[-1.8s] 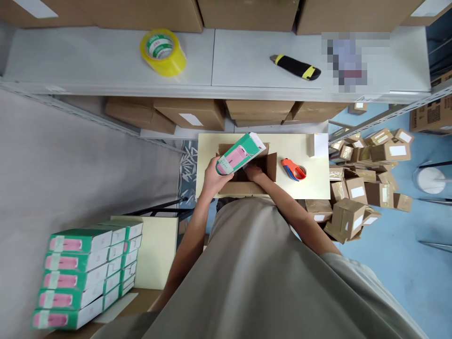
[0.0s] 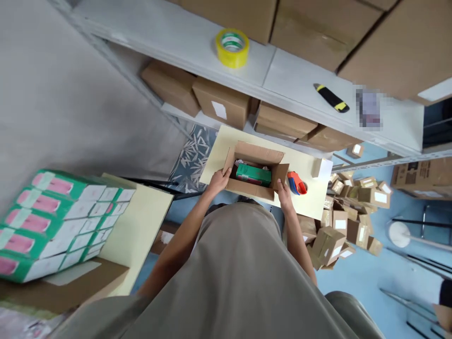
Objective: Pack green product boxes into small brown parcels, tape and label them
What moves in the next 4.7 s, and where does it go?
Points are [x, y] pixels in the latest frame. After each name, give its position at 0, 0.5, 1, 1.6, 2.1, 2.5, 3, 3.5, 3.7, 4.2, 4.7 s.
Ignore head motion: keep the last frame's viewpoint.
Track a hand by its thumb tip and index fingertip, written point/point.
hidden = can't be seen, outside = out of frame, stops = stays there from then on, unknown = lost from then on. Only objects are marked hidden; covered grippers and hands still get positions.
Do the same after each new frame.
small brown cardboard parcel: [254, 172] [161, 211] [107, 242] [123, 239] [118, 243] [110, 247] stops
green and pink product box: [254, 174] [175, 204] [135, 230] [141, 232] stops
crumpled white paper wad: hidden hidden hidden hidden hidden hidden hidden [85, 267] [79, 276] [70, 274] [70, 274]
left hand: [229, 169]/[229, 170] [134, 238]/[145, 235] [92, 277]/[100, 267] [32, 338]/[34, 329] [46, 333]/[44, 326] [38, 332]/[26, 326] [61, 330]/[59, 324] [76, 280]/[70, 267] [58, 298]/[52, 281] [51, 318]/[56, 313] outside
right hand: [277, 177]/[271, 180] [182, 196]/[186, 186] [116, 221]/[130, 206] [117, 223]/[133, 207] [114, 226]/[131, 213] [111, 227]/[126, 214] [114, 227]/[129, 215] [113, 227]/[128, 216] [113, 226]/[128, 215] [114, 228]/[130, 218] [117, 227]/[132, 219]

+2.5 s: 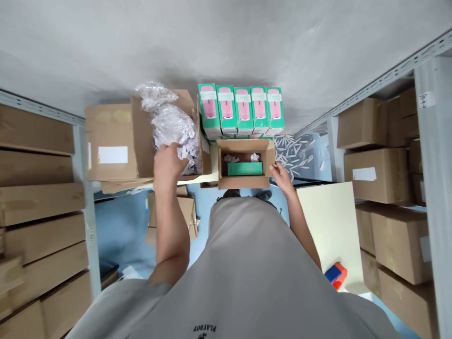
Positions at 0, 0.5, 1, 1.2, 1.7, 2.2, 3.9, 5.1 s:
small brown cardboard parcel: [244, 165] [244, 165] [244, 164] [243, 164] [246, 165] [245, 165] [333, 247] [350, 247]
green and pink product box: [244, 169] [244, 169] [244, 169] [244, 169] [244, 169] [244, 169] [320, 239] hidden
crumpled white paper wad: hidden hidden [236, 164] [231, 165] [230, 159] [230, 159] [327, 226] hidden
crumpled white paper wad: hidden hidden hidden hidden hidden [197, 144] [330, 250] hidden
left hand: [187, 161]/[183, 148] [182, 167]/[180, 160] [235, 170]/[238, 158] [223, 168]/[228, 154] [184, 154]/[182, 151] [196, 154]/[193, 151] [323, 232]/[324, 225] [342, 232]/[367, 219]
right hand: [269, 165]/[268, 160] [269, 167]/[267, 162] [268, 165]/[266, 162] [268, 165]/[267, 162] [267, 166]/[266, 165] [268, 168]/[266, 167] [347, 267]/[339, 253] [350, 263]/[359, 269]

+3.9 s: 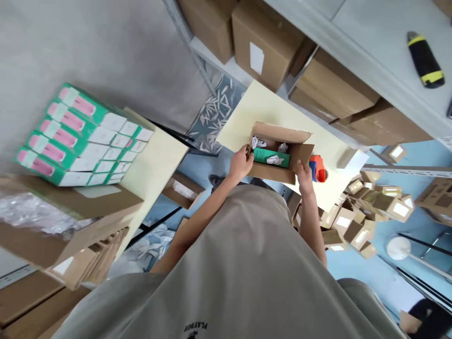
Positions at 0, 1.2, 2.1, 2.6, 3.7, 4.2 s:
small brown cardboard parcel: [276, 154] [286, 142] [283, 147] [275, 144] stops
orange and blue tape dispenser: [318, 169] [318, 169] [318, 169] [318, 169] [292, 138] [290, 139]
left hand: [250, 153]/[251, 146] [271, 135]/[275, 99] [269, 133]/[273, 131] [263, 125]/[266, 126] [269, 124]/[270, 125] [280, 124]/[275, 130]
right hand: [298, 158]/[293, 153] [302, 152]/[321, 147] [304, 153]/[305, 149] [303, 153]/[307, 152] [291, 144]/[294, 149] [290, 143]/[293, 148]

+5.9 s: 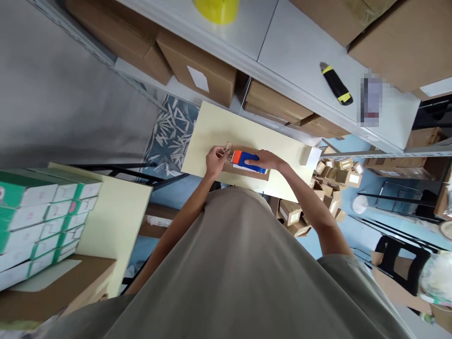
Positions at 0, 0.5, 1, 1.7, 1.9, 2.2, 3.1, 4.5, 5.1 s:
small brown cardboard parcel: [246, 163] [246, 163] [246, 163] [246, 163] [245, 161] [247, 158] [244, 145] stops
orange and blue tape dispenser: [249, 161] [304, 173] [277, 168] [288, 170] [287, 172] [287, 172] [285, 171] [260, 205] [269, 210]
left hand: [230, 150]/[225, 150] [227, 149]/[223, 149] [225, 149]/[222, 149] [222, 152]/[219, 153] [235, 160]/[226, 159] [232, 154]/[228, 153] [225, 172]/[221, 164] [257, 192]/[253, 196] [261, 208]/[254, 209]
right hand: [242, 163]/[253, 165] [298, 176]/[310, 181] [277, 172]/[280, 171] [277, 167]/[278, 167] [258, 164]/[265, 167] [267, 163]/[264, 167] [277, 179]/[284, 174] [258, 218]/[255, 208] [269, 215]/[266, 208]

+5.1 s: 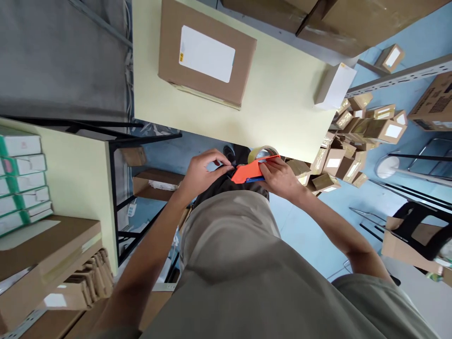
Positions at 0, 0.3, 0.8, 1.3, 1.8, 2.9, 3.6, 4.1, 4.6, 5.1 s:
small brown cardboard parcel: [207, 55] [207, 55] [207, 55] [203, 50] [201, 38] [205, 83] [215, 102] [216, 112] [202, 108] [196, 101]
orange and blue tape dispenser: [254, 170] [262, 171] [282, 126] [276, 117] [239, 140] [217, 131] [235, 152] [285, 145] [251, 123] [273, 118]
left hand: [235, 166]/[227, 167] [229, 162]/[224, 166] [206, 107]/[202, 113] [189, 82]/[193, 83] [199, 68]/[185, 47] [244, 91]/[235, 52] [246, 95]/[248, 65] [248, 105]/[250, 73] [239, 122]/[250, 96] [231, 131]/[245, 107]
right hand: [255, 177]/[253, 168] [266, 177]/[265, 170] [274, 134]/[281, 130] [268, 124]/[273, 119] [240, 150]/[239, 145] [213, 139]/[209, 136] [237, 159]/[235, 154] [287, 152]/[287, 147] [249, 133]/[252, 126] [276, 118]/[279, 117]

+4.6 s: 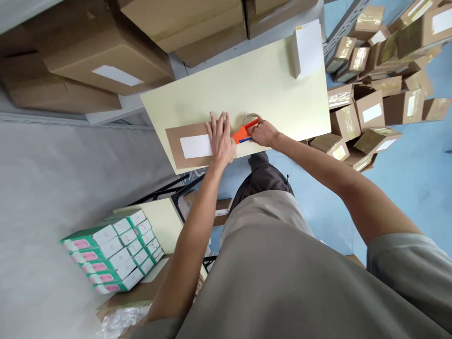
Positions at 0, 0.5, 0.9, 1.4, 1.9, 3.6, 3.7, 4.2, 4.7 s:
small brown cardboard parcel: [198, 146] [193, 144] [192, 144] [159, 137] [159, 137] [206, 106] [220, 110] [241, 116] [247, 117]
orange and blue tape dispenser: [246, 131] [262, 114] [241, 118] [187, 50] outside outside stops
left hand: [233, 136]/[230, 112] [231, 148]/[232, 123] [228, 146]/[232, 125] [183, 81]/[182, 65] [146, 32]/[155, 24] unknown
right hand: [249, 139]/[250, 131] [263, 114]/[268, 110] [241, 125]/[246, 121] [189, 66]/[204, 57] outside [246, 105]/[241, 104] [259, 99]/[256, 95] [263, 101]/[270, 106] [276, 118]/[277, 117]

